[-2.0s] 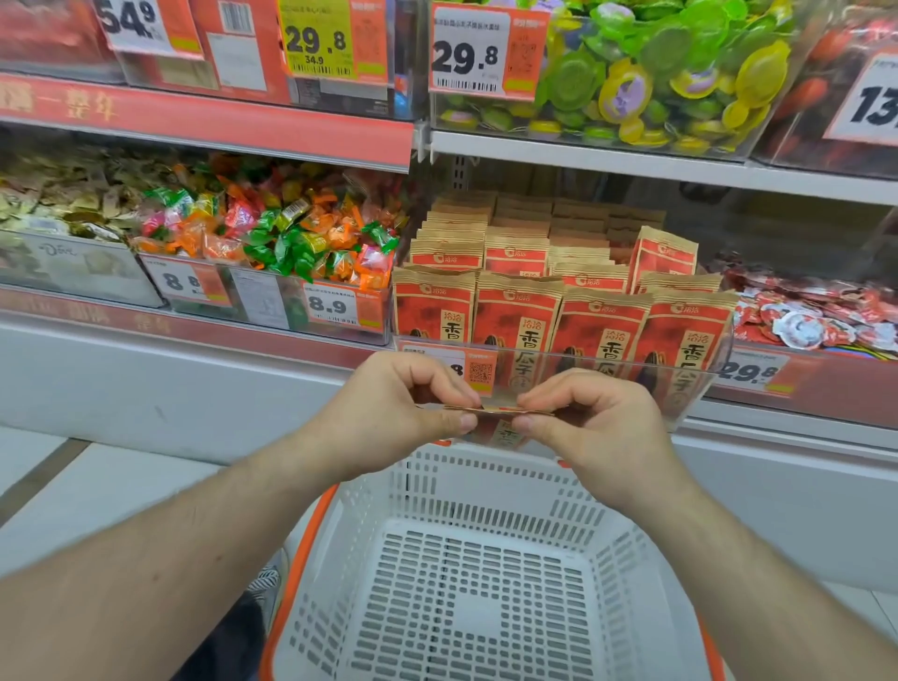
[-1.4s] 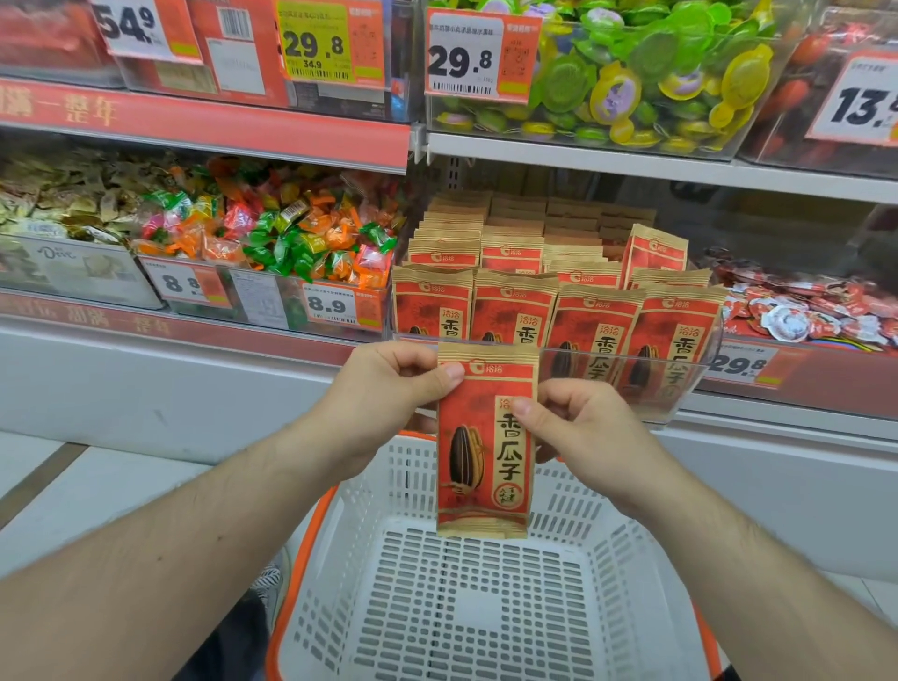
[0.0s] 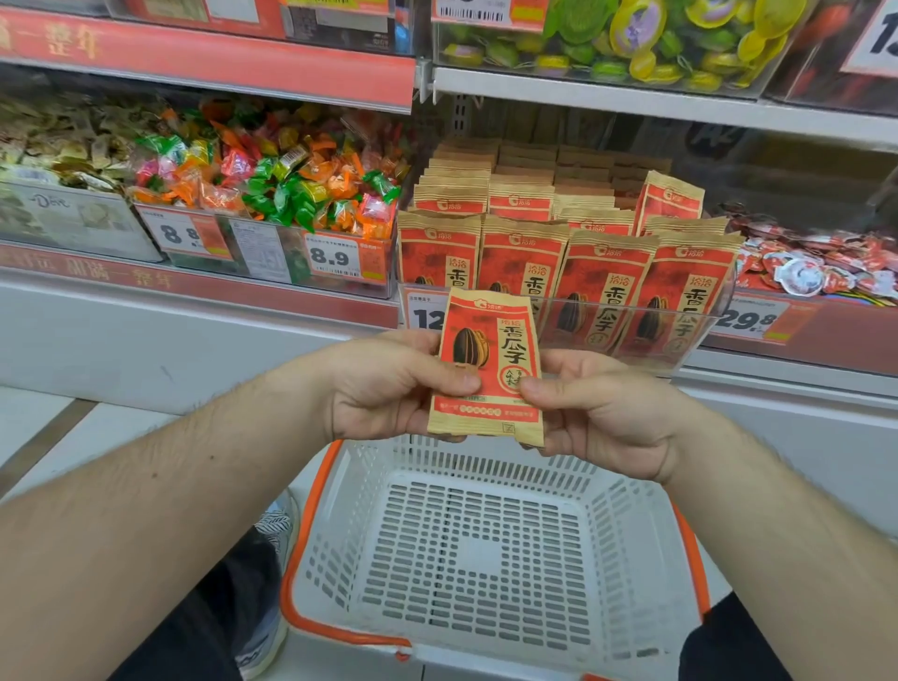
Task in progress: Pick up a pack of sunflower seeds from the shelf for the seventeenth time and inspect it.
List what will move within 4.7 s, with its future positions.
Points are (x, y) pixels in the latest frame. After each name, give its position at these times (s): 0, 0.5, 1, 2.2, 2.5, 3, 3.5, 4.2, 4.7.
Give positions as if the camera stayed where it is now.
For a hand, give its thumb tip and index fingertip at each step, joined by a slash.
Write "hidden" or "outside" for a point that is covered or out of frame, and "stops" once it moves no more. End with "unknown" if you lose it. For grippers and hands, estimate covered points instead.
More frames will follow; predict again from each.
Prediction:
red and tan sunflower seed pack: (488, 368) (488, 372) (470, 396) (485, 418) (482, 405) (481, 393) (484, 391) (484, 380) (470, 380)
left hand: (484, 388)/(505, 373) (478, 377)/(500, 384) (505, 394)/(500, 402) (498, 377)/(511, 372) (488, 353)/(489, 362) (494, 387)/(494, 362) (484, 389)/(493, 350) (479, 459)/(517, 381) (510, 392)/(510, 375)
right hand: (506, 394)/(479, 381) (526, 407)/(494, 398) (474, 471)/(469, 392) (501, 355)/(502, 394) (496, 385)/(514, 430) (488, 396)/(513, 443) (488, 441)/(500, 475) (486, 429)/(490, 462) (471, 439)/(502, 464)

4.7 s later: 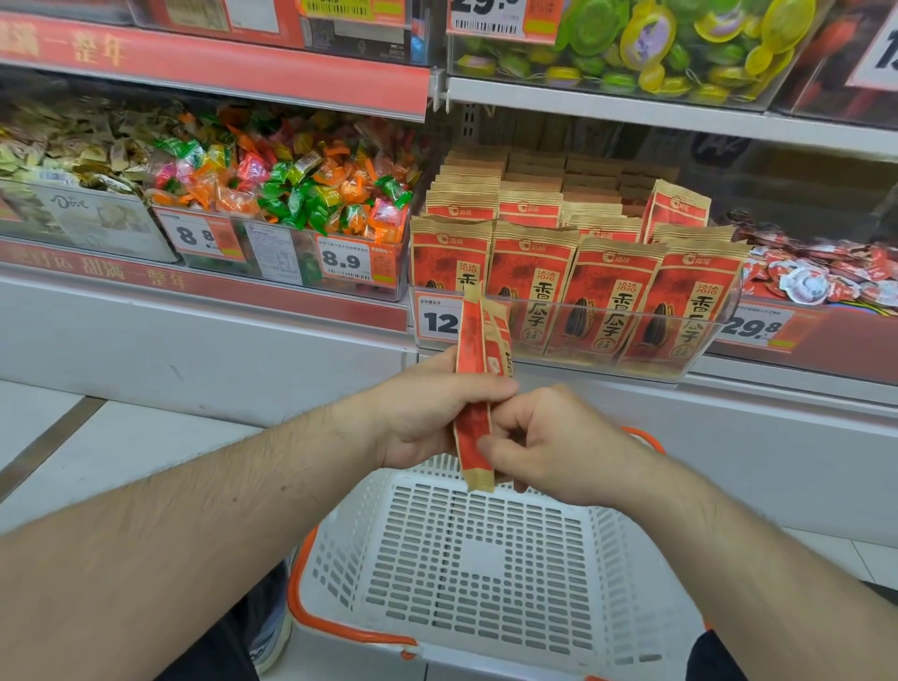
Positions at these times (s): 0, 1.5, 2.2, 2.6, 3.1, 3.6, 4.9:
red and tan sunflower seed pack: (480, 382) (494, 358) (494, 361) (492, 396) (506, 365) (507, 357) (481, 402)
left hand: (519, 394)/(518, 378) (477, 365)/(495, 334) (487, 344)/(494, 333) (472, 324)/(492, 337) (485, 358)/(496, 360) (493, 374)/(501, 355) (498, 425)/(503, 375)
right hand: (480, 440)/(510, 464) (517, 367)/(510, 351) (524, 351)/(523, 366) (527, 343)/(523, 364) (526, 346)/(513, 363) (519, 369)/(505, 374) (503, 354)/(493, 375)

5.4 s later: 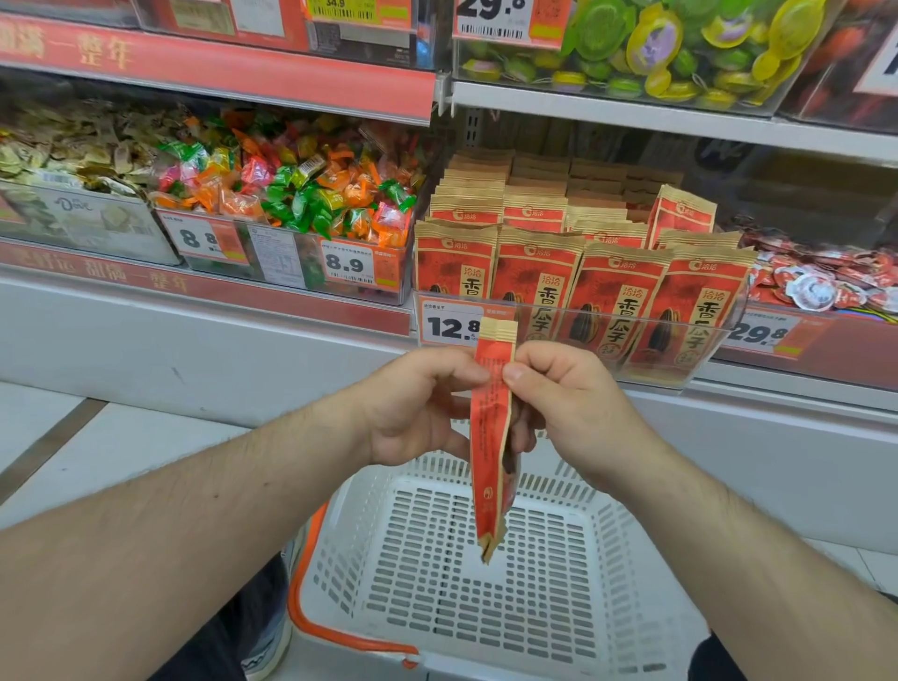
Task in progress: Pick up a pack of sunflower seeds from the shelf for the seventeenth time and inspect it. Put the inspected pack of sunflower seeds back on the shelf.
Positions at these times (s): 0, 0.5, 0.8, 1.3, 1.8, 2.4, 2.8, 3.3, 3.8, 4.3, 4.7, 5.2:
red and tan sunflower seed pack: (492, 435) (478, 395) (483, 398) (497, 373) (495, 368) (490, 360) (481, 341) (497, 382) (501, 375) (585, 284) (653, 180) (587, 138)
left hand: (497, 384)/(515, 410) (473, 346)/(481, 358) (472, 344)/(481, 362) (505, 457)/(519, 383) (488, 458)/(519, 387) (493, 447)/(520, 366) (523, 417)/(485, 311) (491, 445)/(532, 383) (495, 367)/(510, 368) (468, 174)/(499, 177) (507, 273)/(515, 244) (511, 278)/(528, 251)
right hand: (504, 367)/(504, 400) (483, 425)/(526, 449) (492, 435)/(513, 470) (500, 406)/(507, 444) (495, 408)/(501, 440) (500, 456)/(509, 469) (493, 432)/(517, 451) (500, 395)/(497, 384) (517, 371)/(512, 371) (601, 293)/(589, 288) (656, 199)/(655, 191) (594, 160)/(597, 145)

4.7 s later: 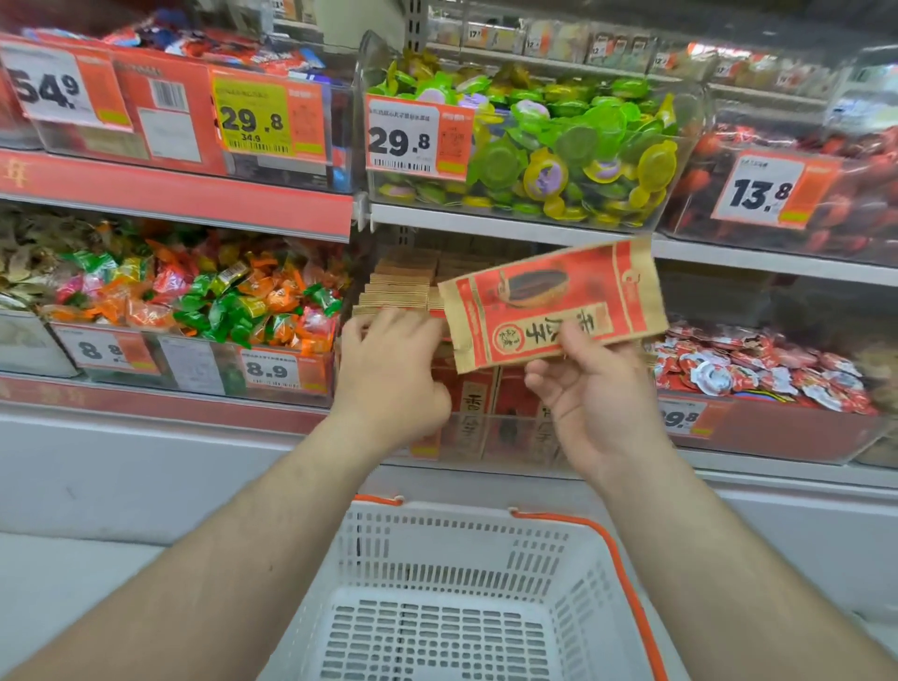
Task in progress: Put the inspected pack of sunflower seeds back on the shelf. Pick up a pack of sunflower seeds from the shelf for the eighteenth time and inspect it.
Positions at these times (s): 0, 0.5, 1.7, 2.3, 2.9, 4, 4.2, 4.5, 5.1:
red and tan sunflower seed pack: (553, 303) (495, 259) (464, 336) hidden hidden hidden hidden hidden hidden
red and tan sunflower seed pack: hidden hidden hidden (462, 339) (502, 261) (440, 505) (439, 527) (433, 528) (423, 505)
left hand: (428, 387)/(437, 354) (434, 390)/(450, 359) (439, 382)/(455, 352) (434, 384)/(452, 356) (450, 382)/(459, 344) (403, 404)/(449, 412) (407, 431)/(448, 440) (406, 437)/(445, 444) (405, 496)/(424, 478)
right hand: (558, 320)/(557, 314) (504, 278)/(504, 266) (451, 322)/(465, 320) (462, 345)/(459, 352) (571, 243)/(556, 251) (472, 407)/(455, 438) (478, 430)/(455, 450) (472, 435)/(449, 454) (461, 475)/(442, 474)

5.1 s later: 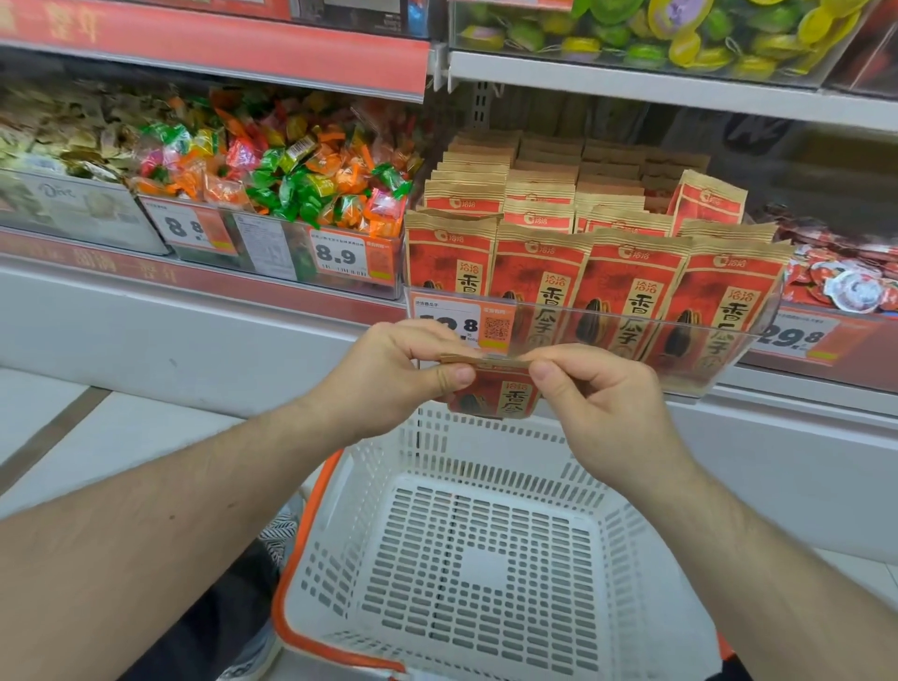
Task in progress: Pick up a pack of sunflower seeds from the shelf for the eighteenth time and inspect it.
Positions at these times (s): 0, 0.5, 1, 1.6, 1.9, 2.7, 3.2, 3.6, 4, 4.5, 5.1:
red and tan sunflower seed pack: (492, 386) (495, 408) (497, 394) (498, 381) (507, 388) (483, 421) (466, 428) (478, 440) (491, 450) (476, 422) (485, 421)
left hand: (474, 375)/(496, 357) (481, 377)/(491, 387) (486, 391)/(492, 387) (483, 390)/(501, 369) (490, 375)/(511, 374) (476, 412)/(489, 415) (499, 430)/(497, 409) (510, 415)/(506, 399) (510, 411)/(520, 438) (479, 375)/(483, 402) (488, 463)/(504, 406)
right hand: (536, 360)/(514, 360) (551, 329)/(528, 355) (526, 365)/(517, 391) (525, 406)/(502, 380) (531, 405)/(491, 390) (491, 456)/(480, 416) (471, 433)/(466, 404) (506, 382)/(510, 408) (504, 375)/(511, 401) (476, 441)/(511, 468) (485, 469)/(508, 488)

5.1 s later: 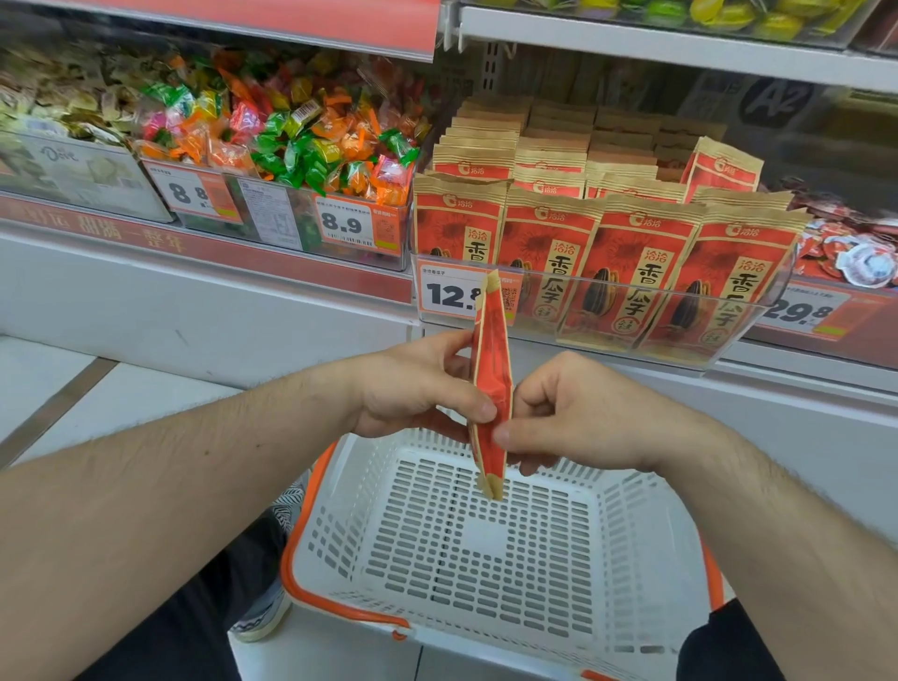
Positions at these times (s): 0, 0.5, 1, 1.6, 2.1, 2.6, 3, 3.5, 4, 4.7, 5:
red and tan sunflower seed pack: (491, 386) (492, 378) (489, 392) (498, 404) (490, 379) (496, 371) (495, 371) (491, 383) (465, 404) (492, 419) (482, 386)
left hand: (494, 425)/(510, 373) (491, 423)/(513, 357) (477, 427)/(518, 383) (508, 367)/(518, 359) (473, 362)/(492, 348) (478, 351)/(491, 337) (477, 345)/(496, 340) (473, 339)/(487, 356) (493, 389)/(490, 380) (491, 404)/(517, 407) (475, 366)/(497, 365)
right hand: (490, 432)/(512, 451) (503, 456)/(515, 469) (495, 402)/(522, 423) (528, 334)/(528, 349) (513, 359)/(517, 362) (515, 354)/(509, 354) (501, 400)/(497, 380) (511, 401)/(489, 388) (473, 393)/(483, 401) (502, 347)/(503, 386) (487, 448)/(521, 466)

